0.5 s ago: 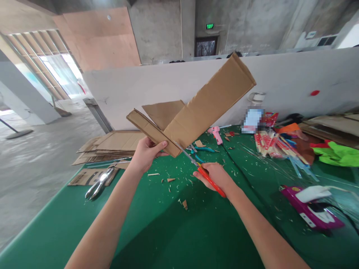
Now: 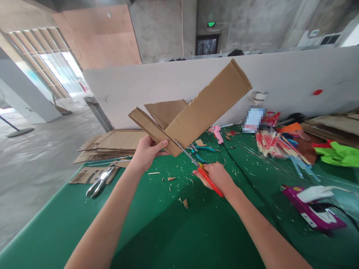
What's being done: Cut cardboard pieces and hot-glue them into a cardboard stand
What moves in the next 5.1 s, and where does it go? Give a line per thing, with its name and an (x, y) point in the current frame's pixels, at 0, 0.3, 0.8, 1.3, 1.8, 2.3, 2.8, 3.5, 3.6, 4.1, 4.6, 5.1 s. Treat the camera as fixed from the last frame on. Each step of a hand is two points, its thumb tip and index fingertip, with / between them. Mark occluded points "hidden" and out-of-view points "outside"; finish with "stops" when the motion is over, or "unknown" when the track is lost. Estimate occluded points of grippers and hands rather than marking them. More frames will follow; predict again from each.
red and yellow handled scissors: (199, 166) (199, 166) (196, 166) (198, 167) (197, 167) (196, 169) (195, 167) (194, 168) (194, 168) (195, 168) (192, 170) (192, 169)
smooth rectangular cardboard panel: (209, 104) (205, 105) (210, 104) (221, 115) (221, 115) (207, 121) (213, 123) (217, 119) (217, 119) (204, 122) (185, 133) (183, 139)
creased rectangular cardboard panel: (166, 112) (165, 112) (165, 112) (173, 118) hidden hidden hidden hidden hidden hidden hidden hidden
narrow cardboard strip: (155, 132) (155, 132) (153, 133) (161, 134) (162, 136) (161, 136) (164, 138) (165, 138) (165, 138) (164, 139) stops
left hand: (170, 142)/(167, 138) (171, 142)/(167, 138) (169, 143)/(167, 139) (176, 147)/(173, 142) (174, 146)/(173, 141) (173, 146)/(171, 142) (178, 149)/(175, 144) (177, 148)/(175, 144) (177, 148)/(175, 143) (178, 150)/(176, 146) (174, 150)/(173, 146) (176, 151)/(174, 147)
right hand: (192, 172)/(203, 177) (194, 171)/(203, 176) (192, 178)/(202, 177) (191, 173)/(201, 177) (191, 175)/(203, 179) (192, 178)/(201, 185) (190, 172)/(201, 182) (191, 172)/(202, 183) (191, 172)/(203, 183) (190, 173)/(204, 183) (187, 179)/(199, 187) (187, 176)/(202, 187)

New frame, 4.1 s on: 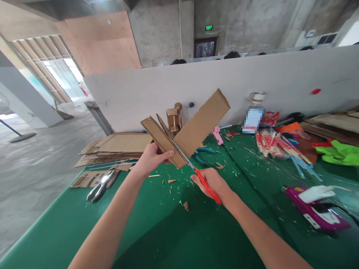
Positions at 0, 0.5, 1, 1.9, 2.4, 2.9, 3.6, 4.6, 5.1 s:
red and yellow handled scissors: (195, 170) (192, 172) (192, 171) (190, 171) (194, 172) (204, 162) (217, 189) stops
smooth rectangular cardboard panel: (202, 124) (184, 135) (182, 142) (180, 141) (150, 140) (154, 174) (172, 180) (185, 169) (184, 166)
creased rectangular cardboard panel: hidden hidden hidden hidden hidden (152, 134) (189, 147) (191, 140) (204, 131)
narrow cardboard strip: (163, 142) (162, 143) (163, 144) (160, 142) (109, 127) (97, 120) (129, 128) (148, 139) (142, 139)
left hand: (177, 152)/(175, 148) (173, 152)/(172, 149) (174, 153)/(173, 149) (166, 142)/(165, 140) (120, 129)/(115, 126) (122, 137)/(118, 134) (144, 138)/(142, 138) (158, 147)/(155, 146) (155, 143)/(151, 145)
right hand: (190, 176)/(204, 185) (187, 181)/(199, 189) (187, 178)/(201, 189) (186, 182)/(191, 187) (187, 186)/(193, 185) (199, 168)/(206, 167) unknown

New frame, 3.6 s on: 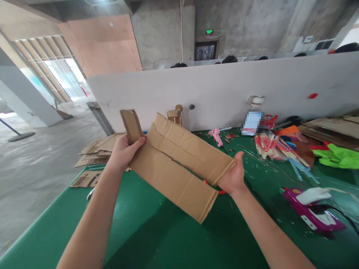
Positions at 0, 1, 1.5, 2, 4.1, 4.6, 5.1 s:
smooth rectangular cardboard panel: (173, 180) (186, 170) (185, 167) (186, 167) (184, 187) (177, 189) (173, 180)
creased rectangular cardboard panel: (190, 149) (192, 142) (205, 133) (200, 143) (204, 144) (182, 155) (141, 184)
narrow cardboard strip: (132, 129) (150, 140) (144, 140) (150, 145) hidden hidden hidden
left hand: (147, 139)/(144, 139) (160, 148)/(156, 147) (157, 144)/(153, 145) (161, 150)/(158, 147) unknown

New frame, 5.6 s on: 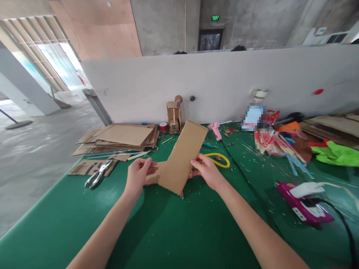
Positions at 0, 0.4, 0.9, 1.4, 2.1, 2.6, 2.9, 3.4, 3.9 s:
smooth rectangular cardboard panel: (183, 157) (206, 142) (186, 151) (185, 147) (177, 149) (177, 156) (176, 164) (180, 157) (179, 152)
creased rectangular cardboard panel: (157, 173) (167, 172) (158, 144) (163, 141) hidden hidden hidden hidden hidden
left hand: (153, 158)/(151, 163) (155, 164)/(153, 156) (156, 148)/(155, 145) (166, 152)/(170, 146) (175, 159)/(174, 154) (174, 156)/(173, 155) (174, 159)/(173, 160) (170, 157)/(175, 156) (174, 160)/(177, 157)
right hand: (189, 161)/(188, 159) (207, 148)/(209, 150) (194, 156)/(194, 156) (192, 157)/(189, 155) (186, 162)/(183, 157) (183, 164)/(180, 162) (180, 166)/(179, 168) (186, 161)/(183, 159) (185, 163)/(185, 159)

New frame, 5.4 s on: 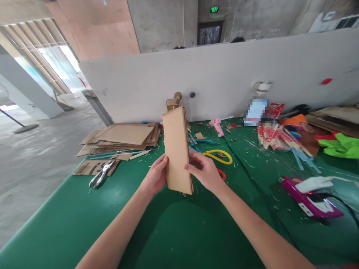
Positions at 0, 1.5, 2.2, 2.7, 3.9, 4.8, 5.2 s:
red and yellow handled scissors: (206, 156) (206, 156) (206, 156) (202, 157) hidden (201, 154) (198, 154)
smooth rectangular cardboard panel: (177, 150) (188, 155) (157, 171) (148, 168) (160, 158) stops
left hand: (170, 157)/(173, 154) (172, 168)/(172, 166) (162, 145)/(156, 157) (153, 147)/(142, 157) (165, 135)/(158, 146) (158, 134)/(153, 146) (162, 136)/(155, 147)
right hand: (183, 165)/(183, 159) (187, 159)/(186, 153) (179, 165)/(178, 158) (214, 167)/(214, 157) unknown

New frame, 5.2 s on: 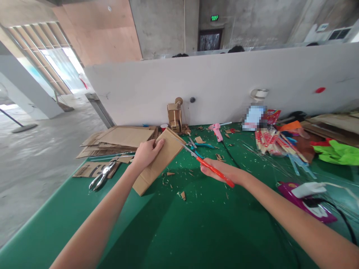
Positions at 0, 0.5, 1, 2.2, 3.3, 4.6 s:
left hand: (164, 140)/(157, 151) (164, 141)/(157, 151) (165, 141)/(158, 151) (167, 144)/(159, 153) (167, 145)/(155, 153) (171, 147)/(159, 154)

